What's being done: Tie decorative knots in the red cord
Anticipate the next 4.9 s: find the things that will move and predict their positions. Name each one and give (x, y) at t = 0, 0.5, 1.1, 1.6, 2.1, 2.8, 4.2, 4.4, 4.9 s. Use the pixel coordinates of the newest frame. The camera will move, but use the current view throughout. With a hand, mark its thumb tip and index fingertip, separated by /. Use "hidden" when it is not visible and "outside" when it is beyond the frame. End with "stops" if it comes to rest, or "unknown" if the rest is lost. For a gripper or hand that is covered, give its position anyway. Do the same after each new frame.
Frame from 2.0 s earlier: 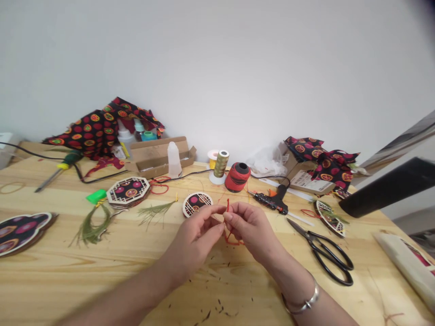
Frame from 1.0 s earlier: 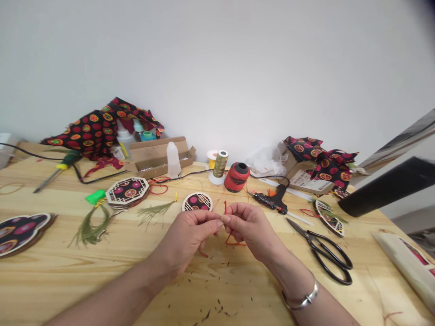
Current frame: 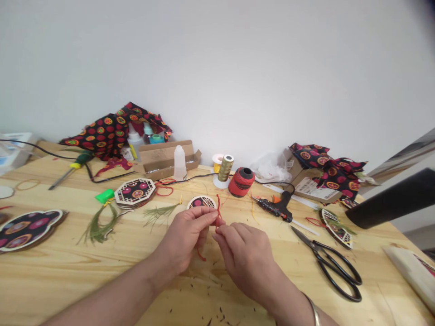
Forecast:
red knotting cord: (219, 219) (224, 222) (230, 225) (232, 225) (231, 226) (227, 224) (230, 221) (232, 221) (228, 224)
left hand: (218, 212)/(221, 219) (222, 216)/(221, 219) (230, 223)/(232, 228) (229, 223)/(231, 226) (229, 223)/(230, 230) (225, 218)/(226, 223) (228, 224)/(228, 233) (233, 233)/(234, 241) (221, 219)/(220, 223)
right hand: (223, 237)/(220, 242) (231, 218)/(230, 217) (232, 211)/(230, 218) (233, 212)/(236, 221) (233, 213)/(235, 223) (228, 215)/(229, 224) (238, 209)/(237, 217) (237, 208)/(238, 216) (233, 211)/(237, 221)

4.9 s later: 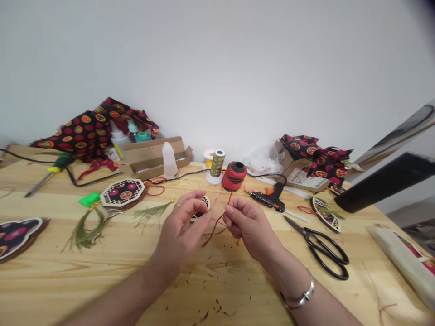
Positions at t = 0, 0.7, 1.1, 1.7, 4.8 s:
left hand: (213, 215)/(212, 218) (221, 219)/(225, 222) (221, 220)/(224, 225) (212, 208)/(214, 213) (220, 220)/(218, 223)
right hand: (224, 206)/(230, 215) (218, 211)/(224, 218) (217, 212)/(225, 220) (219, 217)/(217, 224) unknown

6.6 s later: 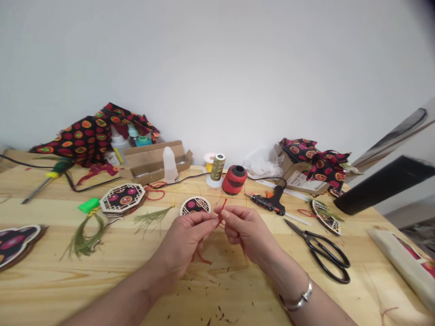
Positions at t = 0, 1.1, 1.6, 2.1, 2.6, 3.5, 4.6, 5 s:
red knotting cord: (220, 216) (225, 225) (222, 220) (219, 219) (221, 221) (224, 222) (223, 226) (224, 226)
left hand: (220, 218)/(222, 223) (223, 222)/(224, 228) (222, 220)/(221, 227) (222, 219)/(221, 228) (219, 218)/(221, 227) (227, 237)/(229, 242) (222, 223)/(225, 230) (223, 224)/(222, 229)
right hand: (223, 212)/(216, 215) (222, 213)/(229, 224) (226, 208)/(216, 220) (219, 218)/(219, 222) (221, 216)/(226, 224) (228, 209)/(230, 218) (221, 219)/(224, 225) (220, 219)/(226, 224)

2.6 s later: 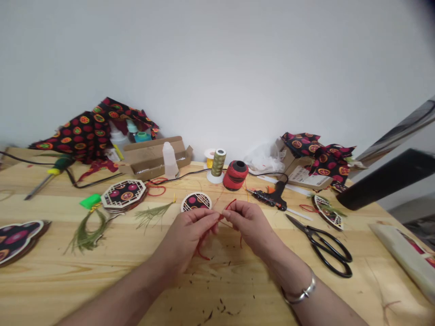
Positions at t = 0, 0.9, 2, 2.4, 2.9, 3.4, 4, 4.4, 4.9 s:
red knotting cord: (222, 216) (225, 217) (224, 221) (224, 221) (225, 221) (221, 219) (214, 211) (219, 214) (220, 215)
left hand: (219, 213)/(222, 222) (228, 232)/(229, 237) (223, 218)/(226, 225) (224, 219)/(222, 224) (223, 220)/(224, 225) (221, 215)/(220, 220) (214, 208)/(211, 212) (216, 213)/(216, 217) (218, 213)/(220, 216)
right hand: (222, 211)/(226, 219) (228, 205)/(231, 213) (222, 214)/(225, 220) (221, 214)/(226, 219) (220, 215)/(226, 221) (219, 210)/(224, 216) (210, 204)/(218, 210) (215, 208)/(221, 213) (215, 208)/(222, 213)

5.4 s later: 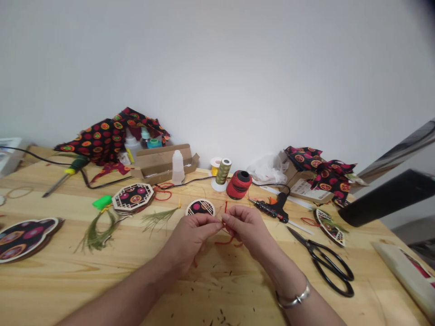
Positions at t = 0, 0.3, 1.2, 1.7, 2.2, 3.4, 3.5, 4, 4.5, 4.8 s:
red knotting cord: (225, 223) (225, 223) (215, 213) (224, 219) (228, 223) (222, 217) (222, 217) (223, 220) (224, 220) (227, 223)
left hand: (224, 223)/(224, 228) (224, 223)/(224, 228) (215, 215)/(212, 220) (221, 217)/(221, 220) (228, 226)/(232, 230) (224, 217)/(225, 224) (223, 217)/(224, 224) (223, 219)/(223, 228) (224, 218)/(223, 223) (227, 225)/(226, 234)
right hand: (221, 215)/(226, 224) (224, 212)/(226, 224) (214, 246)/(209, 252) (223, 211)/(222, 216) (226, 210)/(225, 218) (223, 214)/(220, 223) (221, 216)/(220, 221) (222, 217)/(225, 224) (227, 212)/(229, 219) (229, 211)/(228, 220)

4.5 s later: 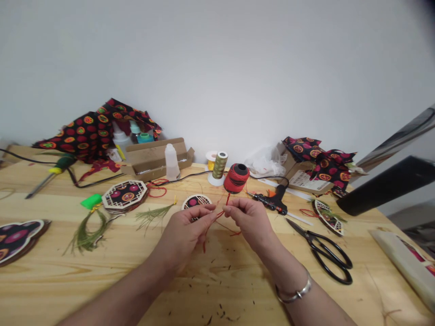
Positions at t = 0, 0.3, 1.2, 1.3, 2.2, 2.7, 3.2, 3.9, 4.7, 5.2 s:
left hand: (220, 213)/(220, 218) (223, 221)/(223, 229) (213, 210)/(214, 204) (218, 213)/(221, 205) (221, 220)/(222, 222) (217, 213)/(218, 216) (213, 210)/(212, 213) (215, 211)/(212, 215) (224, 218)/(224, 220) (222, 215)/(225, 219)
right hand: (224, 207)/(226, 214) (225, 206)/(225, 215) (220, 208)/(226, 216) (218, 210)/(224, 217) (216, 212)/(221, 217) (223, 203)/(220, 218) (216, 224)/(218, 231) (221, 211)/(220, 218) (221, 206)/(221, 215) (224, 206)/(221, 209)

